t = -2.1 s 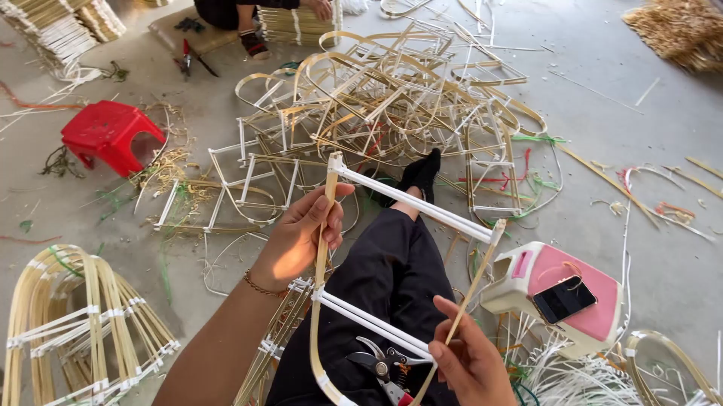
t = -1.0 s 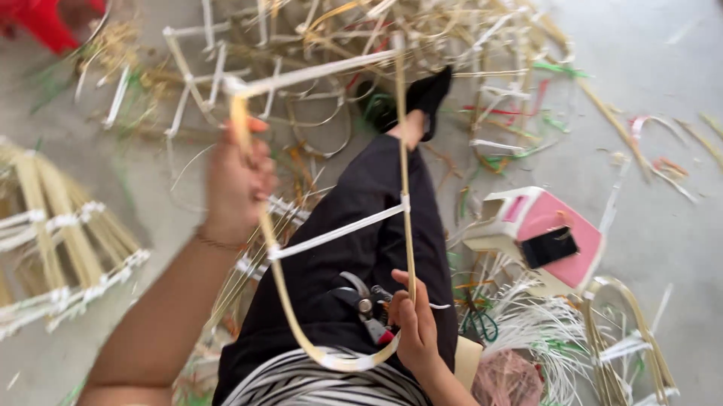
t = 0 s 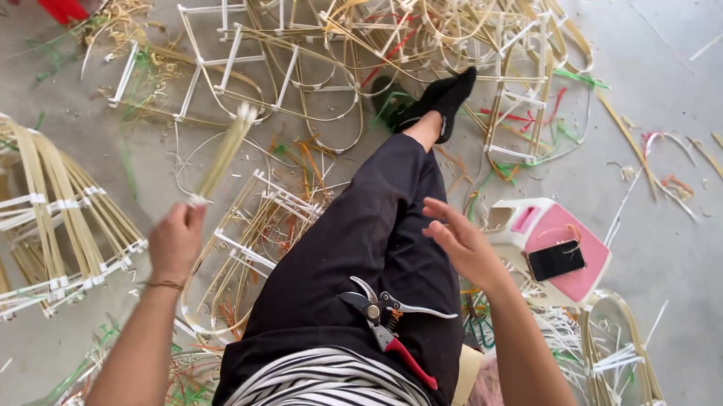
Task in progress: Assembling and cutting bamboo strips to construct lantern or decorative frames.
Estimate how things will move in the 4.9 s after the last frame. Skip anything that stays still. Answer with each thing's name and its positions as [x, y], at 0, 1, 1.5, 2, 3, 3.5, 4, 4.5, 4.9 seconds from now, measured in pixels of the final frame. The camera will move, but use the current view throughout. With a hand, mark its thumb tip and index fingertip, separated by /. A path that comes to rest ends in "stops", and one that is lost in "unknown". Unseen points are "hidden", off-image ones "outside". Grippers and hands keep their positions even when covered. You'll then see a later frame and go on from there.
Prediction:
U-shaped bamboo frame with white crossbars: [218, 175] [380, 184] [381, 190] [446, 207] [479, 246] [501, 232] [524, 229] [486, 285] [429, 197]
left hand: [204, 206]/[192, 220] [303, 163]/[337, 155] [306, 164]/[339, 158] [364, 227]/[372, 185] [410, 288]/[421, 234] [407, 285]/[423, 235] [404, 293]/[419, 243] [396, 315]/[409, 300] [369, 285]/[385, 275]
right hand: [435, 226]/[428, 201] [420, 300]/[425, 255] [413, 311]/[419, 263] [470, 238]/[461, 221] [454, 248]/[454, 214] [443, 250]/[443, 218] [439, 252]/[434, 228] [492, 266]/[487, 244] [503, 363]/[501, 359]

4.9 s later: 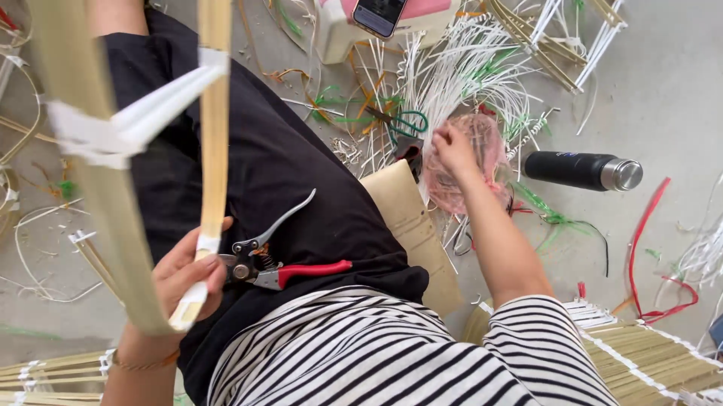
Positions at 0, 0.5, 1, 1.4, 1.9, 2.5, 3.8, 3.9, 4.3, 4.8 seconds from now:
U-shaped bamboo frame with white crossbars: [152, 118] [100, 131] [201, 80] [194, 76] [160, 62] [198, 69] [207, 241] [234, 232] [165, 221] [158, 219]
dark gray sanding cloth: [411, 156] [412, 163] [251, 203] [198, 192] [196, 219] [180, 200] [218, 135] [183, 94] [189, 151] [215, 129]
left hand: [213, 260]/[229, 225] [201, 266]/[220, 230] [227, 237]/[236, 215] [211, 250]/[216, 209] [203, 231]/[200, 194] [215, 246]/[222, 214] [224, 250]/[232, 235] [192, 229]/[206, 232] [57, 323]/[73, 261] [200, 212]/[224, 222]
right hand: [434, 135]/[432, 133] [424, 155]/[418, 144] [244, 180]/[243, 138] [191, 192]/[199, 175] [193, 215]/[184, 154] [169, 183]/[178, 170] [163, 94]/[180, 62] [183, 103]/[209, 106] [206, 137]/[191, 120] [234, 106]/[228, 101]

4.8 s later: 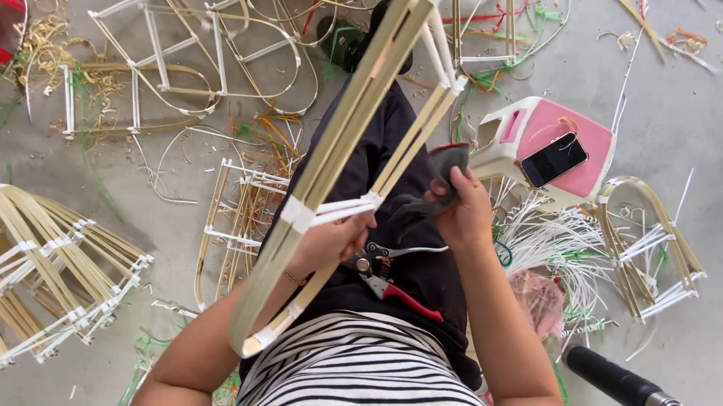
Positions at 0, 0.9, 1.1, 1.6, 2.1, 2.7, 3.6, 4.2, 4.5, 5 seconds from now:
U-shaped bamboo frame with white crossbars: [337, 197] [364, 208] [422, 141] [480, 139] [477, 169] [433, 160] [383, 155] hidden hidden hidden
U-shaped bamboo frame with white crossbars: hidden hidden hidden hidden hidden hidden hidden [253, 220] [243, 250] [198, 181]
dark gray sanding cloth: [443, 175] [394, 204] [460, 139] [435, 145] [466, 217] hidden hidden hidden hidden hidden
left hand: [367, 212]/[371, 229] [367, 233]/[371, 240] [339, 259]/[354, 243] [359, 241]/[380, 215] [362, 246]/[379, 227] [357, 217]/[374, 217] [269, 157]/[296, 125] [258, 219]/[263, 220] [237, 254]/[223, 235] [152, 216]/[158, 220]
right hand: [455, 169]/[449, 163] [388, 184]/[387, 173] [452, 121]/[444, 127] [404, 161]/[423, 140] [454, 197]/[452, 189] [498, 143]/[490, 122] [432, 219]/[442, 190] [404, 7]/outside [390, 172]/[382, 152] [409, 193]/[399, 185]

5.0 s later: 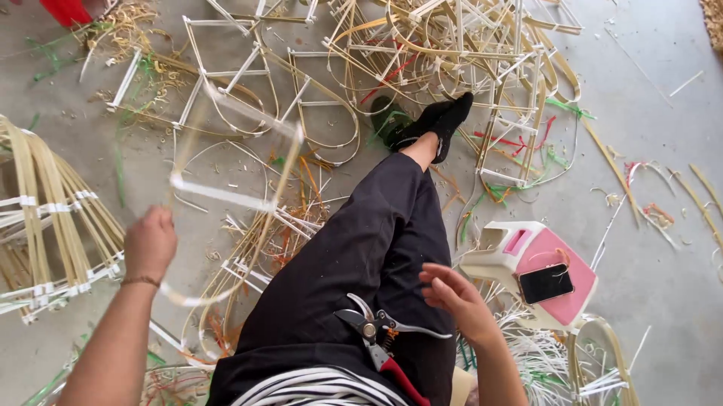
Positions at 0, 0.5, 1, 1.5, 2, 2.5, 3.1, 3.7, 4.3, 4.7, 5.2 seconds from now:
U-shaped bamboo frame with white crossbars: [226, 194] [427, 222] [454, 209] [376, 270] [380, 267] [440, 213] [440, 269] [431, 295] [401, 242] [468, 230] [469, 257]
left hand: [168, 214]/[170, 219] [348, 231]/[349, 204] [430, 288]/[423, 250] [369, 333]/[357, 323] [358, 329]/[357, 323] [357, 191]/[359, 223] [406, 195]/[418, 156] [398, 164]/[418, 134] [326, 116]/[342, 109] [374, 277]/[377, 252] [389, 307]/[404, 287]
right hand: [437, 281]/[426, 269] [456, 285]/[469, 246] [443, 285]/[457, 256] [386, 341]/[387, 318] [385, 337]/[386, 326] [568, 306]/[614, 275] [514, 277]/[503, 245] [473, 351]/[490, 309] [421, 363]/[427, 317] [473, 330]/[494, 292] [467, 389]/[465, 378]

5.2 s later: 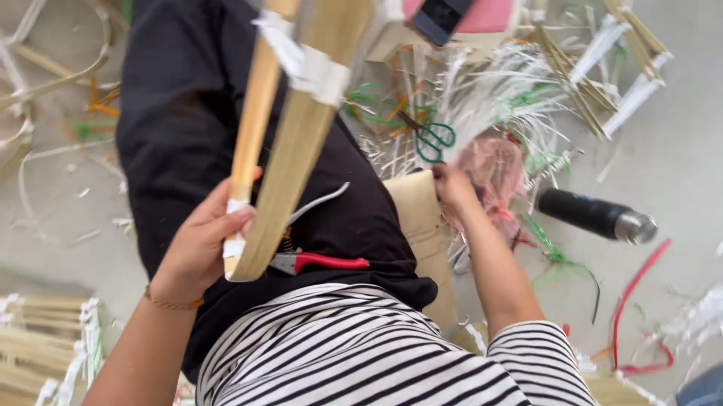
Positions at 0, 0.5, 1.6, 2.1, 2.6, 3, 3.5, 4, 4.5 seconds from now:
U-shaped bamboo frame with white crossbars: [291, 79] [323, 87] [262, 42] [273, 127] [243, 200] [205, 191] [163, 183] [259, 206] [240, 172]
dark gray sanding cloth: hidden [426, 129] [235, 173] [240, 125] [224, 53] [257, 125] [281, 112] [253, 107] [251, 121]
left hand: [247, 211]/[258, 173] [258, 227]/[268, 183] [243, 224]/[250, 188] [229, 263]/[244, 236] [225, 196]/[245, 197] [230, 201]/[248, 210] [201, 194]/[221, 203] [264, 221]/[277, 215] [185, 185]/[192, 185]
right hand: [442, 174]/[437, 166] [445, 119]/[442, 103] [227, 188]/[229, 159] [235, 128]/[248, 129] [247, 68]/[237, 74] [234, 148]/[222, 140] [292, 123]/[278, 116] [252, 84]/[273, 96] [272, 101]/[264, 125]

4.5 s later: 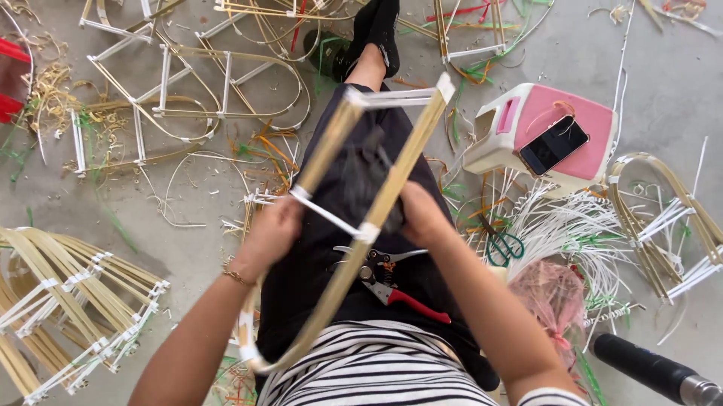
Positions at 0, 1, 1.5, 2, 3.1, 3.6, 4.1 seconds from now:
U-shaped bamboo frame with white crossbars: [345, 214] [363, 230] [368, 235] [376, 224] [433, 145] [412, 131] hidden
dark gray sanding cloth: [371, 180] [472, 158] [420, 146] [368, 189] [401, 155] [359, 198] [490, 257]
left hand: [300, 209]/[303, 211] [354, 222]/[366, 232] [360, 235]/[371, 250] [363, 237]/[374, 239] [350, 248]/[367, 231] [354, 236]/[363, 238] [254, 25]/[268, 34]
right hand: [393, 172]/[378, 186] [484, 144]/[471, 138] [389, 163]/[416, 136] [380, 188]/[389, 186] [390, 164]/[397, 165] [361, 207]/[381, 167] [503, 254]/[503, 248]

